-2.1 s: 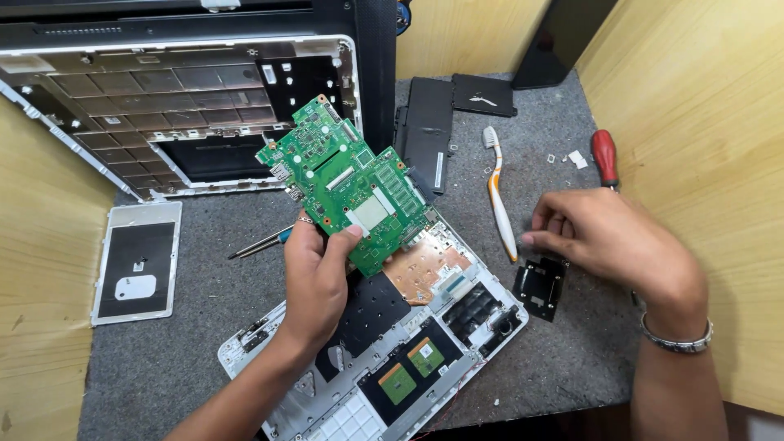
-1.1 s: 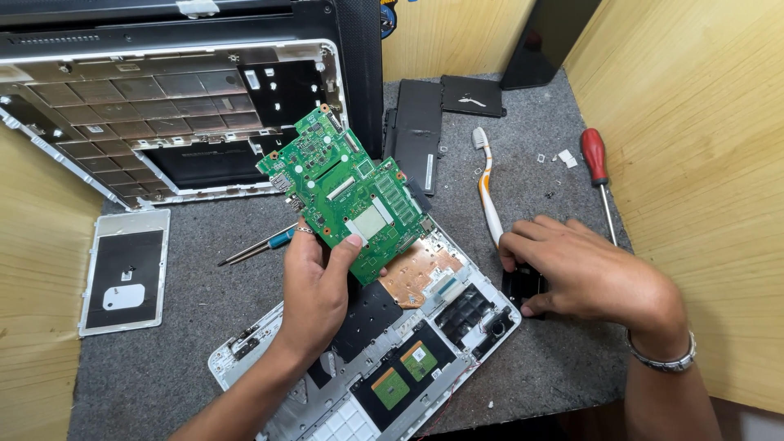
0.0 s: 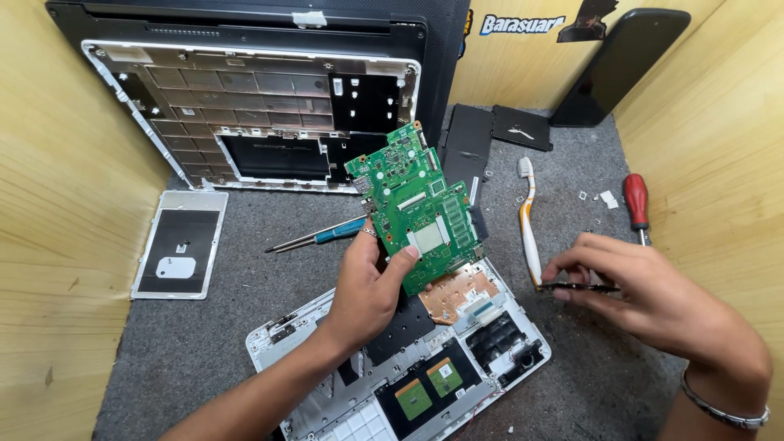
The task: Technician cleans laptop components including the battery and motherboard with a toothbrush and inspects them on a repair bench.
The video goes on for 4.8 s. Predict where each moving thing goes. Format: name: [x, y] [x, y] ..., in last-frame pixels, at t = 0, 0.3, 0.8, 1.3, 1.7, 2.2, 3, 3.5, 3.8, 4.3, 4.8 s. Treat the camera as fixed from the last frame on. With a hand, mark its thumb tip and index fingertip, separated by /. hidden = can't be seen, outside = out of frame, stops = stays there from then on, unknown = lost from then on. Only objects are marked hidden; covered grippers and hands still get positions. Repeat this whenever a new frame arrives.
green laptop motherboard with copper heat spreader: [414, 206] [425, 214] [438, 221] [427, 220] [424, 218] [429, 220] [437, 227] stops
small metal shield plate: [581, 287] [527, 255] [475, 257] [445, 250] [444, 250] [447, 251] [449, 256] [452, 258] [454, 251] [450, 255] [447, 253]
left hand: [416, 246]/[420, 221] [426, 252]/[428, 228] [440, 260]/[446, 235] [419, 256]/[434, 234] [412, 254]/[432, 232] [418, 258]/[439, 232] [424, 262]/[444, 234] [426, 264]/[446, 237] stops
right hand: [560, 301]/[549, 280] [523, 260]/[527, 246] [494, 273]/[466, 261] [445, 291]/[436, 252] [451, 293]/[435, 254] [461, 286]/[437, 256] [452, 293]/[447, 254] [452, 295]/[448, 256] [464, 290]/[457, 257] [450, 295]/[448, 265] [453, 291]/[452, 258]

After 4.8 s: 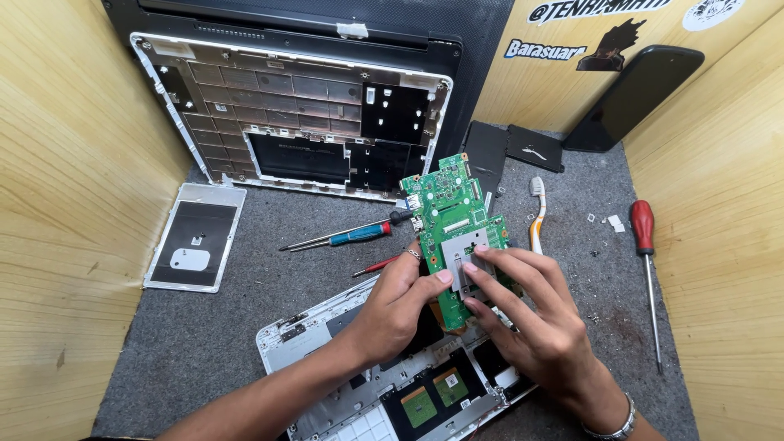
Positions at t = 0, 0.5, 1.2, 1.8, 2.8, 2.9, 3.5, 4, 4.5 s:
green laptop motherboard with copper heat spreader: [454, 236] [467, 250] [468, 245] [469, 242] [473, 243] [474, 244] [474, 247] stops
small metal shield plate: [468, 261] [475, 282] [492, 292] [490, 276] [491, 265] [490, 266] [489, 273] [488, 275] [483, 280]
left hand: [448, 271]/[468, 249] [456, 279]/[478, 247] [453, 272]/[474, 260] [456, 270]/[475, 248] [468, 285]/[477, 264] [469, 286]/[478, 269] [465, 285]/[480, 258] [465, 284]/[481, 260] [454, 297]/[475, 269]
right hand: [470, 299]/[471, 267] [480, 325]/[482, 263] [483, 315]/[488, 259] [504, 283]/[509, 232] [513, 266]/[516, 264] [508, 268]/[519, 260] [517, 277]/[521, 253] stops

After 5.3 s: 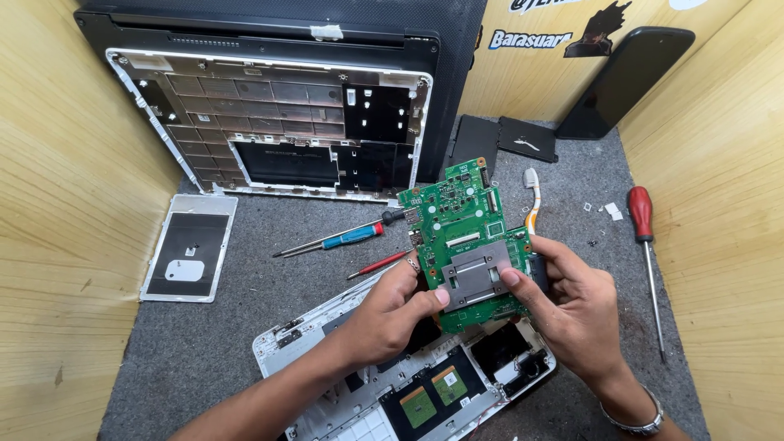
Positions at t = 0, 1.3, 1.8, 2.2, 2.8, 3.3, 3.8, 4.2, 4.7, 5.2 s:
green laptop motherboard with copper heat spreader: [466, 247] [465, 240] [453, 234] [456, 238] [460, 241] [463, 244] [468, 248] [467, 251] [464, 252] [461, 250]
left hand: [446, 292]/[466, 259] [439, 267]/[468, 248] [436, 260]/[463, 243] [440, 262]/[465, 243] [441, 266]/[468, 244] [444, 270]/[471, 248] [445, 276]/[473, 252] [459, 290]/[474, 257] [454, 281]/[472, 254] [452, 278]/[471, 250]
right hand: [507, 274]/[514, 242] [490, 290]/[509, 253] [491, 272]/[521, 283] [502, 273]/[510, 294] [490, 277]/[520, 295] [490, 275]/[523, 299] [494, 285]/[546, 259] [489, 290]/[539, 266] [488, 298]/[532, 271] [504, 288]/[533, 266]

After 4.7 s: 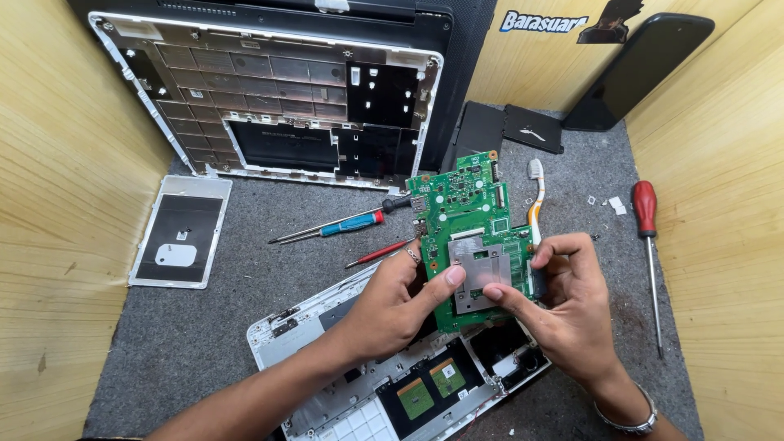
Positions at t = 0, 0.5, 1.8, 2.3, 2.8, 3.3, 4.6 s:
right hand: [492, 291]/[538, 264] [509, 281]/[540, 259] [516, 299]/[556, 278] [516, 294]/[551, 275] [504, 287]/[541, 258] [497, 290]/[529, 264] [483, 301]/[506, 254]

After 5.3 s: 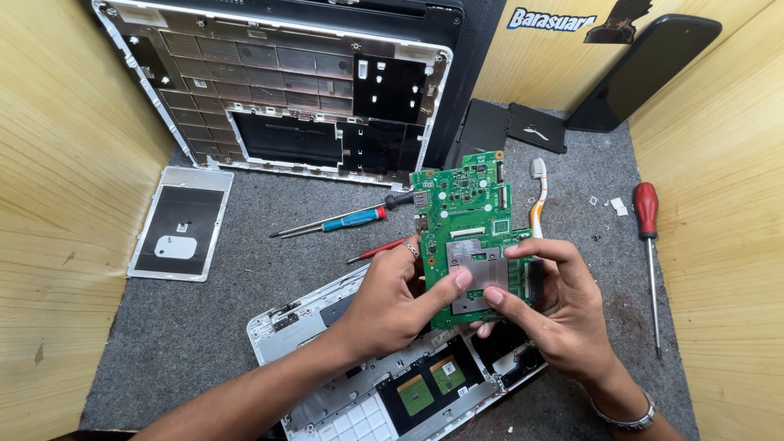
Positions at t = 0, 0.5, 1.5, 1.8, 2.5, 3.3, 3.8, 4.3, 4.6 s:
green laptop motherboard with copper heat spreader: [469, 241] [474, 237] [475, 240] [475, 243] [477, 249] [477, 319] [481, 301] [482, 281] [478, 289]
left hand: [466, 276]/[473, 247] [472, 293]/[474, 235] [468, 290]/[472, 235] [468, 287]/[475, 243] [472, 288]/[480, 253] [470, 317]/[475, 316] [476, 299]/[475, 299] [432, 240]/[464, 229] [474, 297]/[478, 253]
right hand: [491, 297]/[512, 256] [496, 289]/[527, 248] [495, 295]/[518, 256] [495, 298]/[521, 253] [489, 290]/[527, 223] [528, 288]/[503, 213] [505, 297]/[510, 239] [506, 282]/[521, 233] [501, 297]/[517, 248]

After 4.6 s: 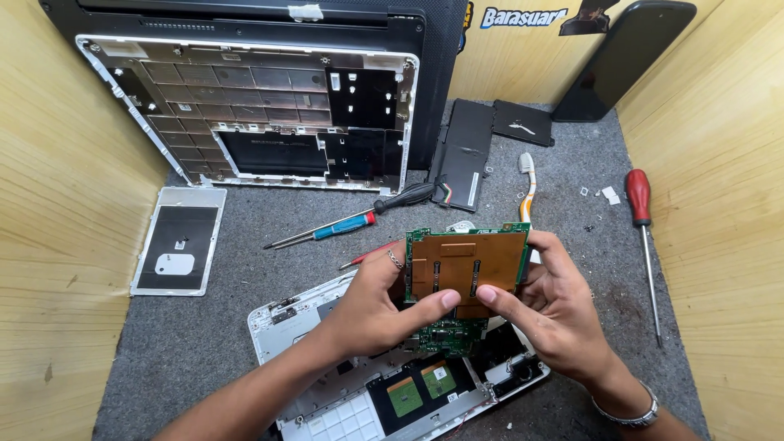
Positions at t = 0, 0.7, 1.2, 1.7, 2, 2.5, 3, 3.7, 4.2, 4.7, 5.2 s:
green laptop motherboard with copper heat spreader: [461, 288] [458, 287] [432, 266] [356, 214] [343, 218] [332, 205] [359, 228] [425, 286] stops
thin red precision screwdriver: [369, 257] [369, 257] [369, 257] [369, 257] [369, 257] [440, 243] [528, 226] [626, 257] [617, 263] [609, 253] [500, 253]
left hand: [453, 296]/[459, 253] [449, 286]/[455, 256] [427, 259]/[429, 234] [358, 191]/[351, 173] [346, 199]/[345, 178] [331, 186]/[329, 166] [361, 215]/[361, 188] [434, 279]/[439, 260] [430, 277]/[439, 257] [435, 273]/[441, 246] [437, 275]/[438, 243]
right hand: [485, 294]/[499, 245] [482, 293]/[495, 242] [496, 273]/[488, 219] [523, 229]/[516, 218] [455, 256]/[445, 250] [384, 248]/[384, 238] [536, 219]/[536, 210] [640, 236]/[625, 251] [620, 236]/[611, 253] [641, 231]/[632, 238] [517, 251]/[516, 247]

